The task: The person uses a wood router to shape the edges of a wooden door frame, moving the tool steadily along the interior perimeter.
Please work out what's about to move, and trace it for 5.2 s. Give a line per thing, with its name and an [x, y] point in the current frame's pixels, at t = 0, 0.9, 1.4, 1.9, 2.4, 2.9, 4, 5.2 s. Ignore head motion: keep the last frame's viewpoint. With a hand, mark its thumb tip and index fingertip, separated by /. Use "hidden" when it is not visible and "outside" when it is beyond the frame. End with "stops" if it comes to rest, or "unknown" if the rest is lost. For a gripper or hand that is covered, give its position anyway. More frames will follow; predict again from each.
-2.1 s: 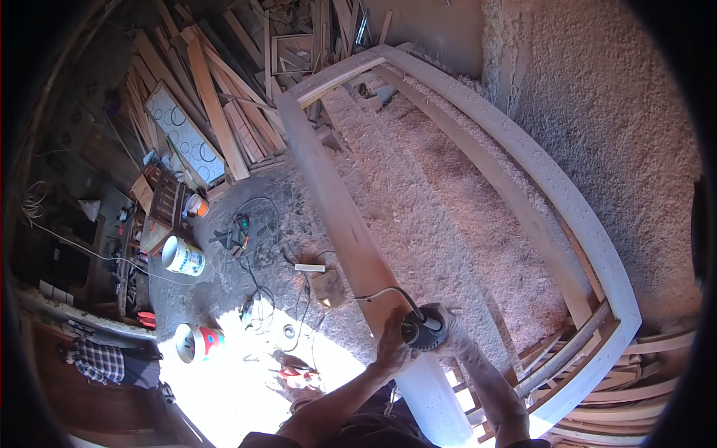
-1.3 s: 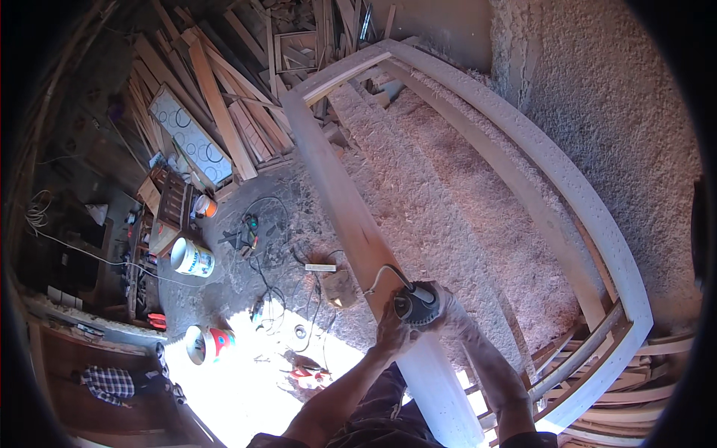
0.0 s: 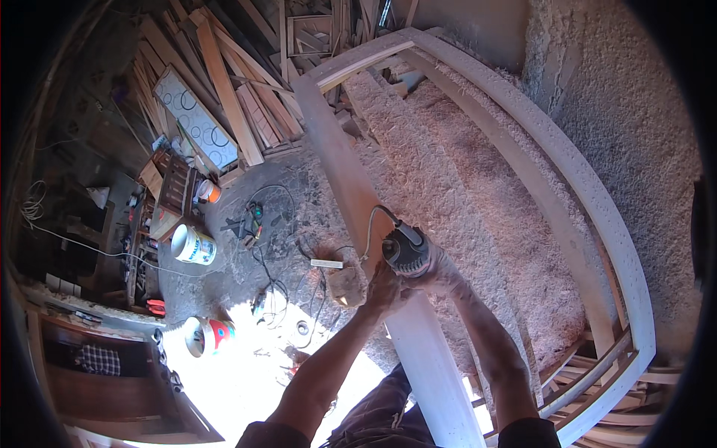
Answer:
corded handheld wood router: [407, 252] [398, 226] [424, 284] [449, 339] [457, 350] [447, 332] [424, 277] [387, 209]
left hand: [422, 288]/[412, 256] [408, 268]/[402, 232] [430, 314]/[422, 282] [444, 357]/[435, 324] [446, 365]/[443, 335] [439, 352]/[435, 319] [422, 304]/[414, 270] [400, 255]/[397, 222]
right hand: [407, 285]/[410, 241] [393, 257]/[395, 214] [415, 314]/[420, 269] [437, 363]/[448, 323] [442, 374]/[453, 336] [433, 358]/[439, 319] [414, 305]/[420, 264] [386, 240]/[384, 201]

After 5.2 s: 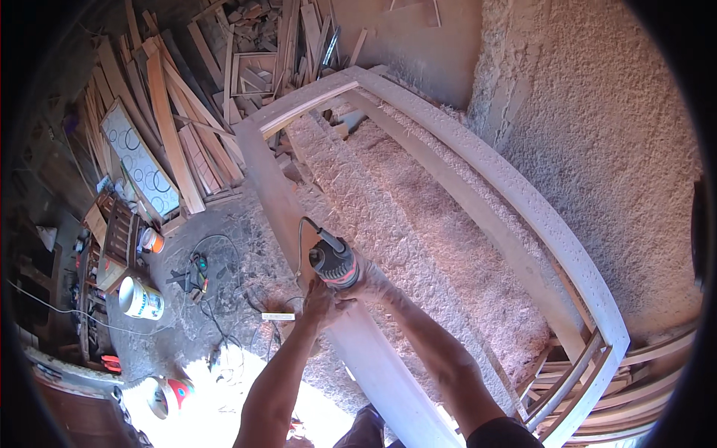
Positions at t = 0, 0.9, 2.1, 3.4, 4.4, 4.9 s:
corded handheld wood router: [334, 263] [404, 365] [455, 424] [435, 419] [405, 375] [406, 377]
left hand: [352, 306]/[345, 274] [409, 390]/[400, 362] [451, 433]/[434, 407] [434, 428]/[427, 412] [413, 399]/[404, 376] [415, 402]/[408, 380]
right hand: [338, 298]/[331, 257] [403, 403]/[403, 361] outside/[460, 422] [444, 445]/[444, 412] [416, 413]/[412, 364] [417, 416]/[413, 376]

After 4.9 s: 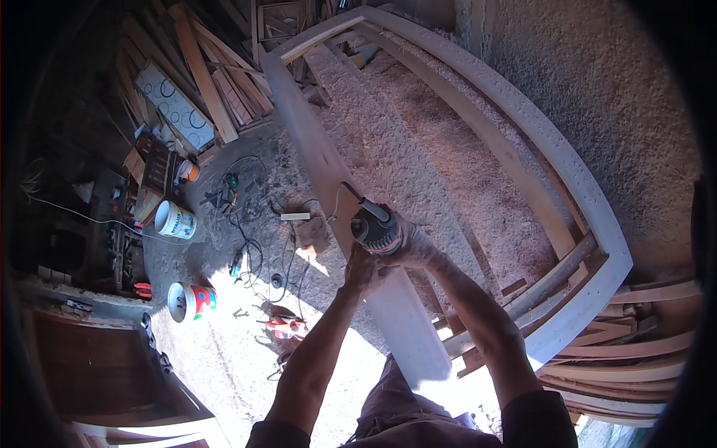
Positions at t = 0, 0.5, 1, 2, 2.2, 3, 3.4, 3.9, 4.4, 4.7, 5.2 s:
corded handheld wood router: [376, 230] [408, 291] [418, 320] [393, 277] [388, 267] [366, 206] [391, 249] [421, 309] [444, 336] [450, 357] [440, 336]
left hand: [391, 270]/[384, 244] [417, 313]/[406, 288] [420, 338]/[420, 313] [404, 308]/[396, 284] [403, 297]/[396, 274] [383, 250]/[374, 217] [407, 283]/[398, 255] [432, 327]/[423, 306] [437, 337]/[432, 322] [443, 364]/[423, 337] [429, 340]/[425, 324]
right hand: [378, 264]/[376, 219] [409, 322]/[410, 274] [419, 349]/[423, 308] [398, 308]/[398, 265] [394, 297]/[393, 256] [369, 242]/[363, 190] [388, 285]/[390, 239] [417, 340]/[420, 292] [438, 365]/[446, 322] [444, 385]/[450, 347] [435, 364]/[441, 322]

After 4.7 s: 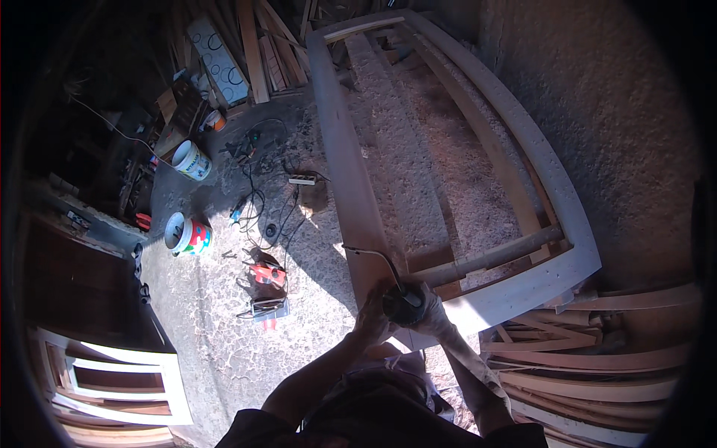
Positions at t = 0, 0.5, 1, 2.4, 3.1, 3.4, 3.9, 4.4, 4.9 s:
corded handheld wood router: [404, 304] [398, 278] [383, 243] [402, 293] [389, 250] [392, 245] [409, 304] [413, 306] [407, 303]
left hand: [398, 316]/[385, 286] [388, 279]/[389, 270] [387, 262]/[381, 247] [395, 307]/[386, 282] [389, 277]/[383, 242] [393, 275]/[385, 244] [403, 308]/[396, 290] [405, 316]/[401, 303] [396, 308]/[392, 295]
right hand: [391, 322]/[403, 282] [388, 300]/[401, 260] [373, 268]/[384, 230] [388, 313]/[399, 275] [376, 273]/[386, 235] [379, 270]/[386, 233] [396, 311]/[394, 293] [405, 292]/[396, 293] [390, 315]/[393, 287]

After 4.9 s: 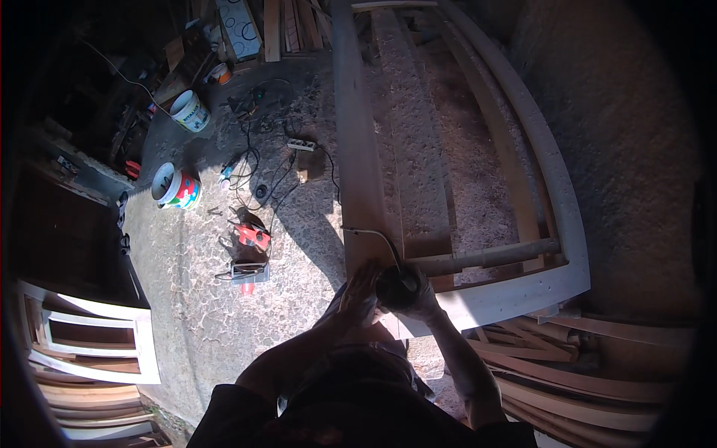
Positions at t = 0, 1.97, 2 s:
corded handheld wood router: [398, 288] [376, 78] [372, 76]
left hand: [385, 291]/[382, 277] [367, 111]/[368, 84] [366, 107]/[367, 81]
right hand: [380, 298]/[388, 270] [358, 90]/[367, 72] [357, 85]/[367, 68]

